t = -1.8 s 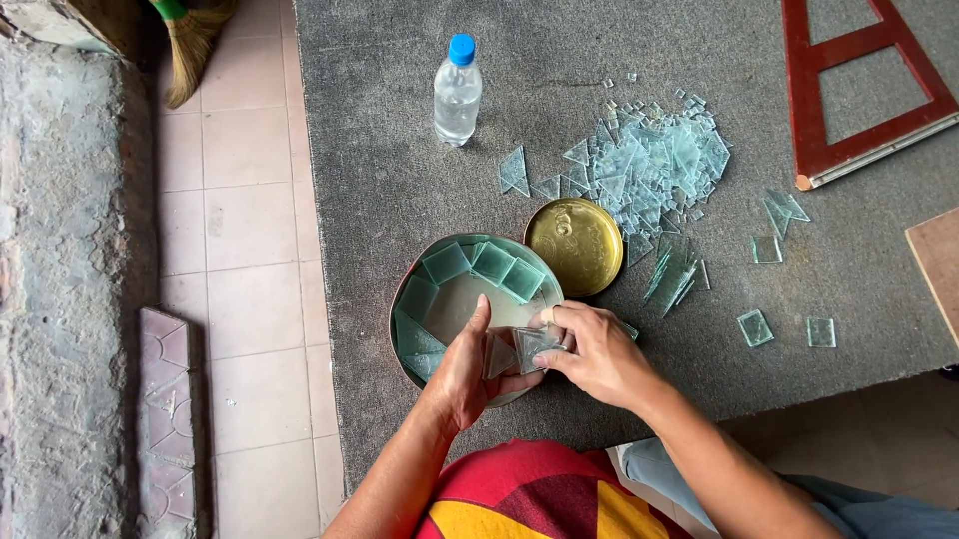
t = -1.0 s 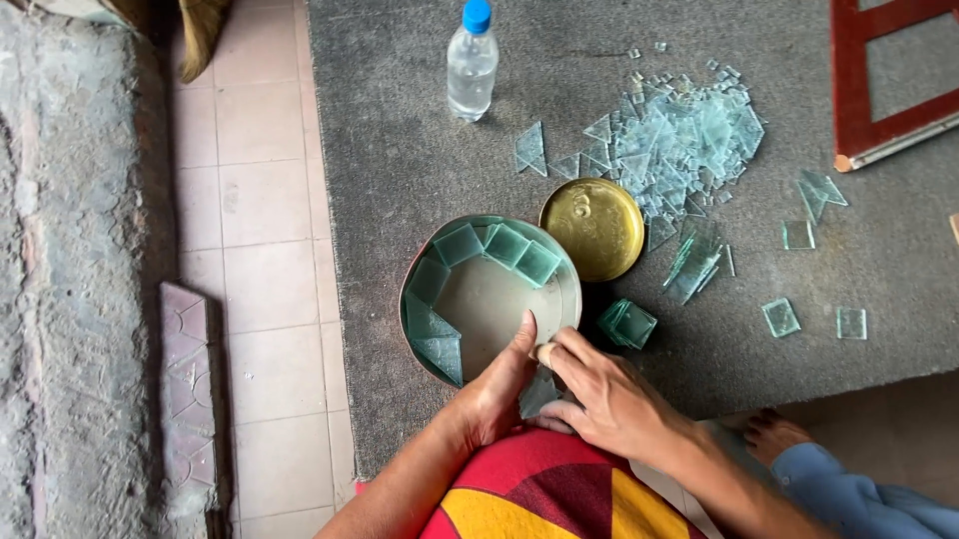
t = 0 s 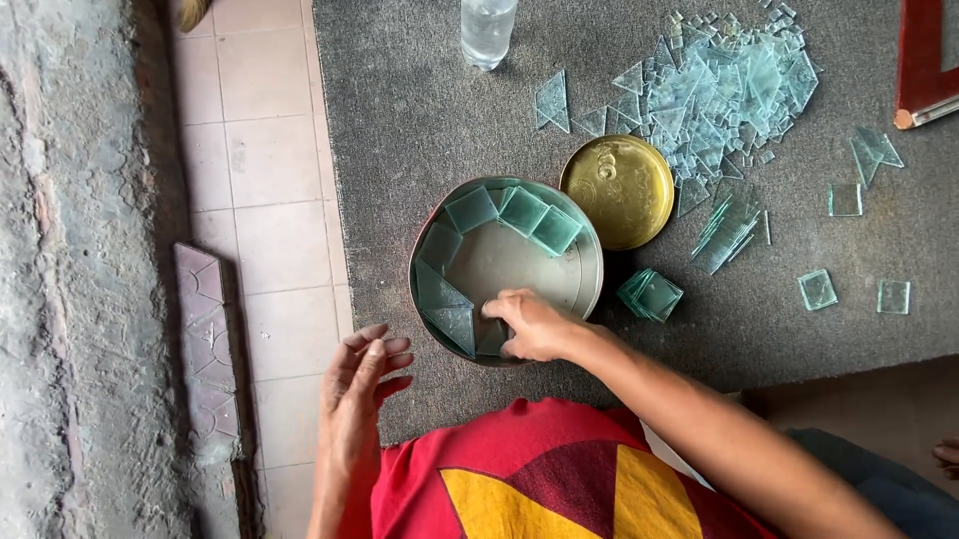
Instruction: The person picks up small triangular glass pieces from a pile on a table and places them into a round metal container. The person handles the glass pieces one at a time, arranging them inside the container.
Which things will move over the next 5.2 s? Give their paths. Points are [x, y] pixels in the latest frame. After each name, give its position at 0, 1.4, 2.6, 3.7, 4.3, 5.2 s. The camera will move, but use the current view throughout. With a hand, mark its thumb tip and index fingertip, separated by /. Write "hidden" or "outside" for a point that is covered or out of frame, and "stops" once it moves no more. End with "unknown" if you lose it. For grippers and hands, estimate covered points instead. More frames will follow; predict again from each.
stack of triangular glass pieces: hidden hidden hidden [774, 114] [708, 115] [712, 119]
left hand: [378, 347]/[386, 328] [375, 330]/[369, 308] [414, 342]/[406, 327] [616, 117]/[608, 98] [636, 109]/[627, 84] [646, 94]/[643, 77]
right hand: [508, 352]/[488, 316] [501, 339]/[483, 322] [702, 155]/[691, 152] [758, 116]/[755, 124] [707, 123]/[719, 108] [703, 131]/[709, 125]

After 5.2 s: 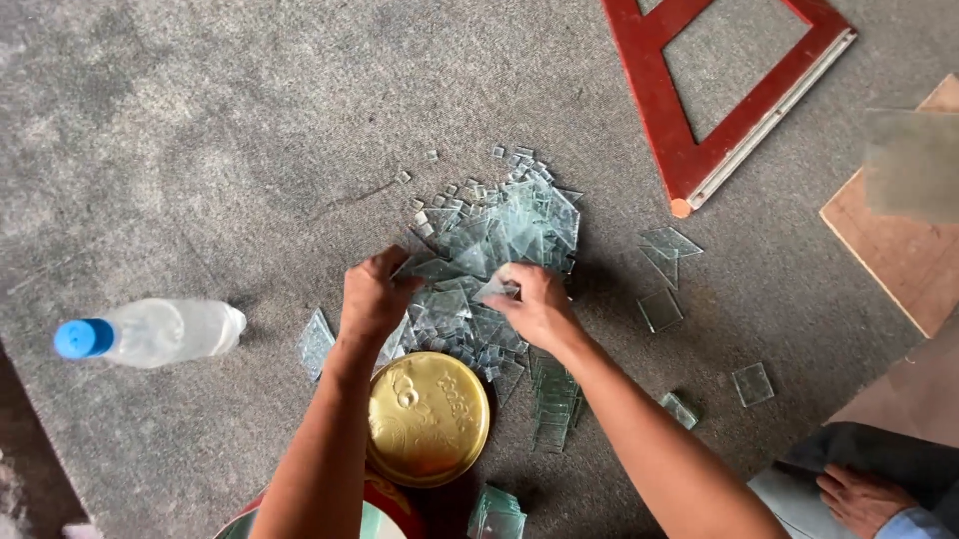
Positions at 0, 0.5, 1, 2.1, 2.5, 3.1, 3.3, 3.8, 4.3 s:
stack of triangular glass pieces: [496, 289] [456, 265] [463, 305] outside outside outside outside outside outside
left hand: [425, 281]/[415, 265] [351, 293]/[359, 292] unknown
right hand: [492, 307]/[497, 294] [465, 281]/[460, 264] [460, 306]/[466, 298] outside outside outside outside outside outside

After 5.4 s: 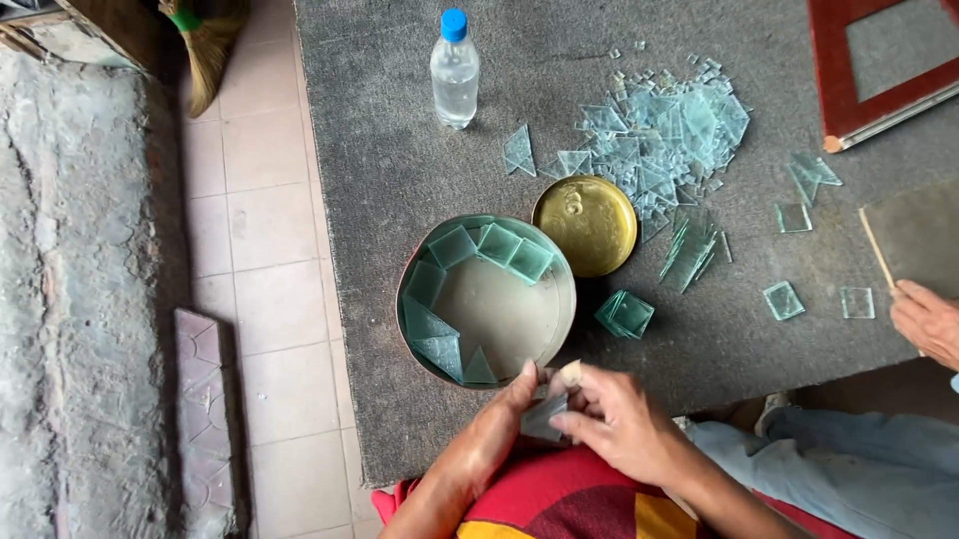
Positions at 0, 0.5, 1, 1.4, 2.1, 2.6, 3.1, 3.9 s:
stack of triangular glass pieces: [545, 416] [482, 389] [506, 359] [499, 345] [477, 364] stops
right hand: [550, 421]/[550, 404] [485, 391]/[482, 379] [525, 352]/[519, 336] [513, 339]/[512, 333] [495, 341]/[483, 325] [479, 359]/[474, 349] [493, 338]/[487, 310] [580, 132]/[574, 125]

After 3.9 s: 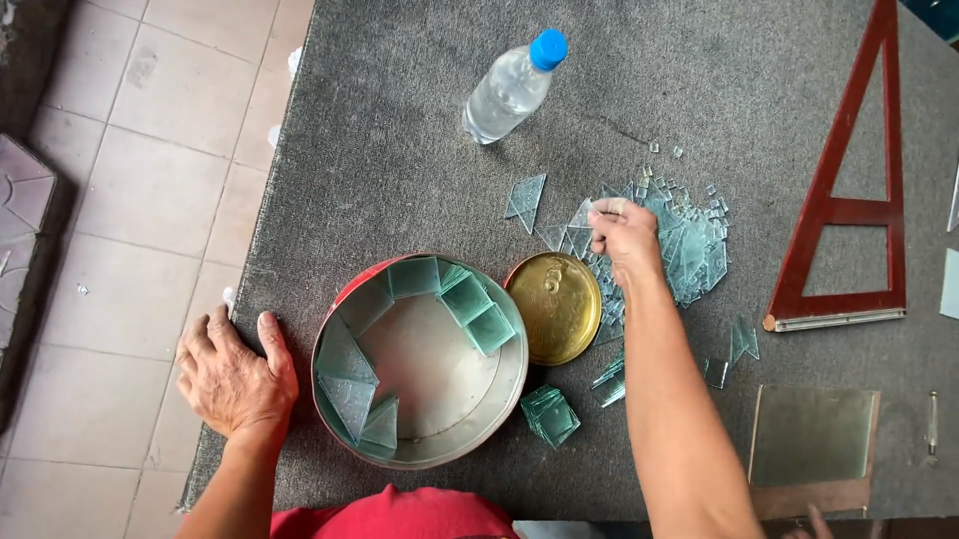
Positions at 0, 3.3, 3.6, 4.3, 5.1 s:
bunch of clear glass triangles: [602, 211] [457, 442] [485, 449] [520, 480] [509, 481]
left hand: [267, 318]/[222, 306] [428, 396]/[457, 386] [438, 411]/[461, 392] [502, 461]/[533, 444] [480, 418]/[529, 459]
right hand: [593, 220]/[591, 208] [454, 474]/[483, 438] [491, 479]/[505, 453] [538, 484]/[539, 464] [525, 483]/[538, 470]

